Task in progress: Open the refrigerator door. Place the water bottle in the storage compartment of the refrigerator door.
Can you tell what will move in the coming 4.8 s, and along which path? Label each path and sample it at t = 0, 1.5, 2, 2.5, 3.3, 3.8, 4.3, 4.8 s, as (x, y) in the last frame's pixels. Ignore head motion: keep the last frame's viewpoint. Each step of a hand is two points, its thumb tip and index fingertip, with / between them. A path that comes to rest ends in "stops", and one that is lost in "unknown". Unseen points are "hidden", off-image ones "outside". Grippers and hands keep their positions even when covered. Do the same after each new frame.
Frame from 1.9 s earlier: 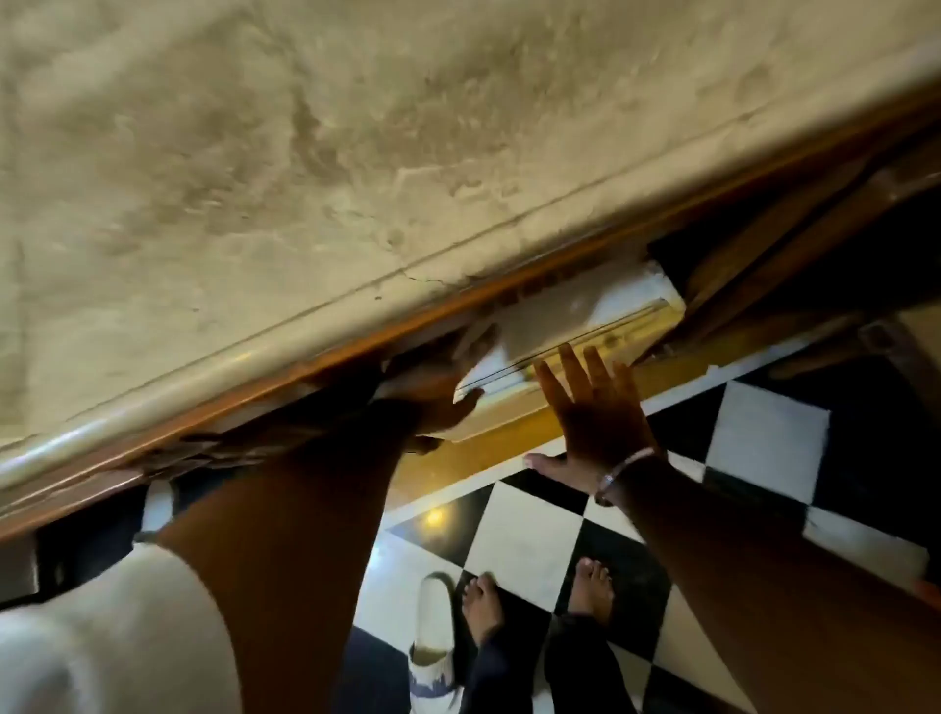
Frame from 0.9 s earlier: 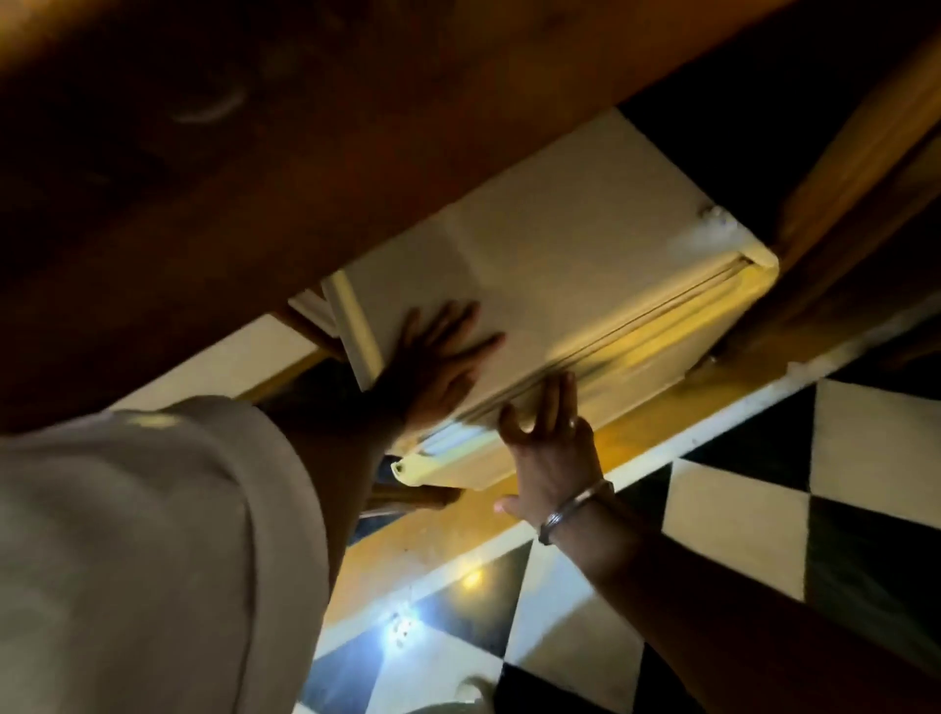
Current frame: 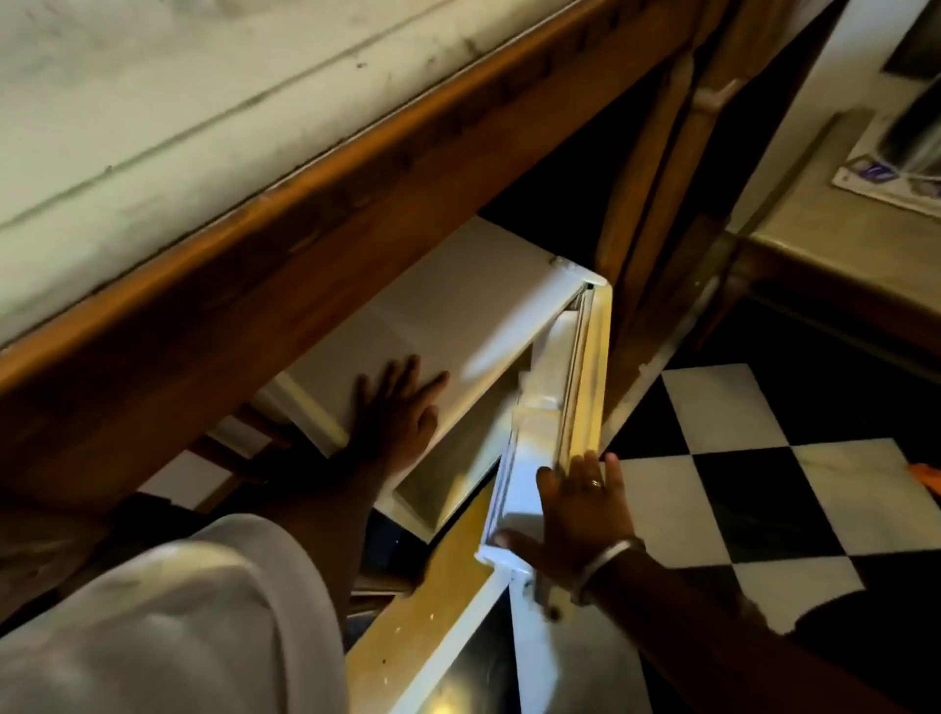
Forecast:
white refrigerator door: (551, 434) (710, 393) stops
left hand: (432, 413)/(440, 379) (509, 361)/(528, 323) (511, 363)/(530, 325) (511, 363)/(530, 324) (510, 361)/(529, 324) (512, 362)/(530, 324) (510, 362)/(528, 322) (507, 360)/(522, 322)

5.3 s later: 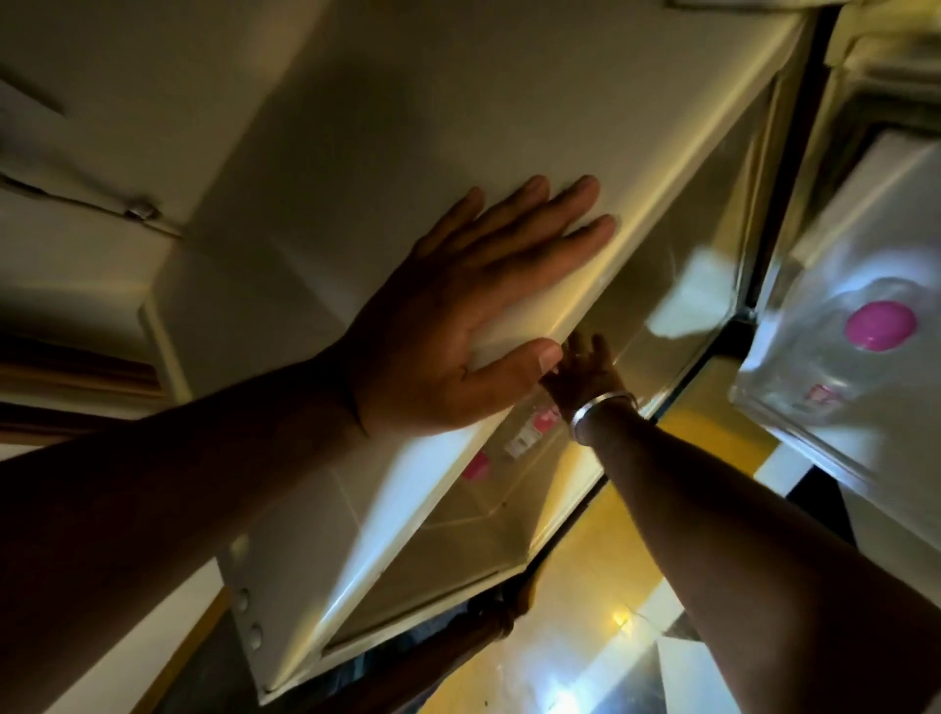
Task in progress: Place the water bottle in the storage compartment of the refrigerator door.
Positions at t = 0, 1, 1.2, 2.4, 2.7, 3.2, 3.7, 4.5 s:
clear water bottle with pink cap: (532, 431) outside outside outside stops
clear water bottle with pink cap: (475, 467) hidden hidden hidden hidden (515, 685) hidden hidden
left hand: (551, 333)/(588, 212) (594, 337)/(661, 198) (571, 353)/(625, 230) (557, 345)/(602, 220) (553, 340)/(602, 215) (548, 346)/(603, 220) stops
right hand: (558, 392)/(543, 359) outside outside (502, 521)/(481, 449) (477, 490)/(462, 445) (615, 605)/(637, 565) outside outside

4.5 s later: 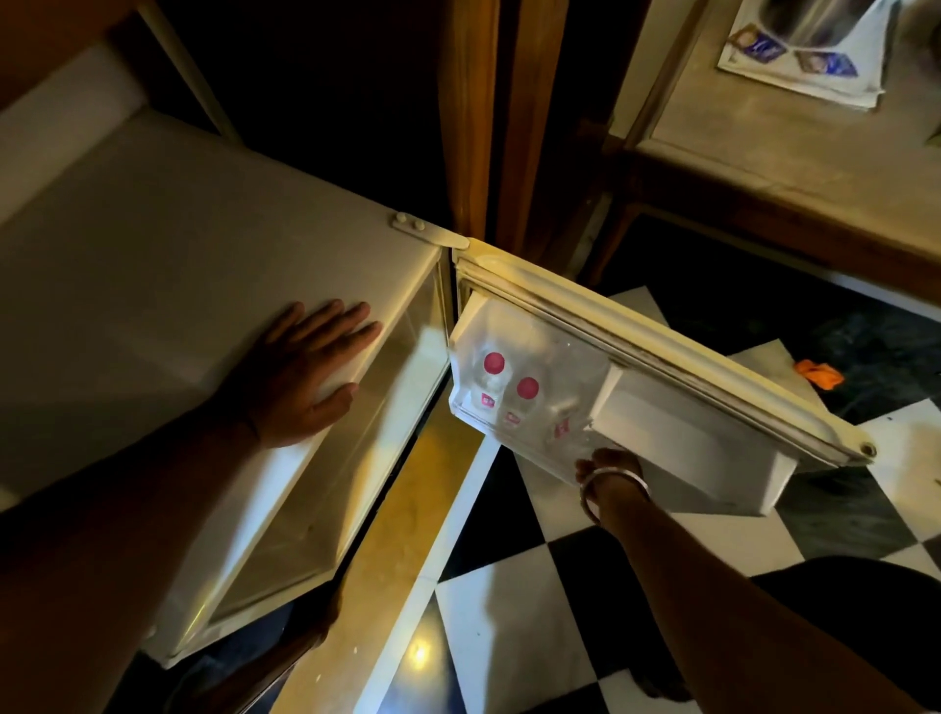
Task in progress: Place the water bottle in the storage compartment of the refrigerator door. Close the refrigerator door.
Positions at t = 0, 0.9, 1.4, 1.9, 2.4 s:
white refrigerator door: (640, 395) (640, 395) (640, 395) (609, 389) (565, 449)
clear water bottle with pink cap: (566, 434) (556, 403) stops
left hand: (354, 387)/(374, 323) (353, 387)/(374, 322) (353, 388)/(375, 325) (351, 386)/(375, 317) (407, 410)/(369, 348)
right hand: (588, 458)/(581, 453) (553, 444)/(563, 444) (460, 453)/(465, 412) (592, 387)/(583, 308) (614, 432)/(550, 361)

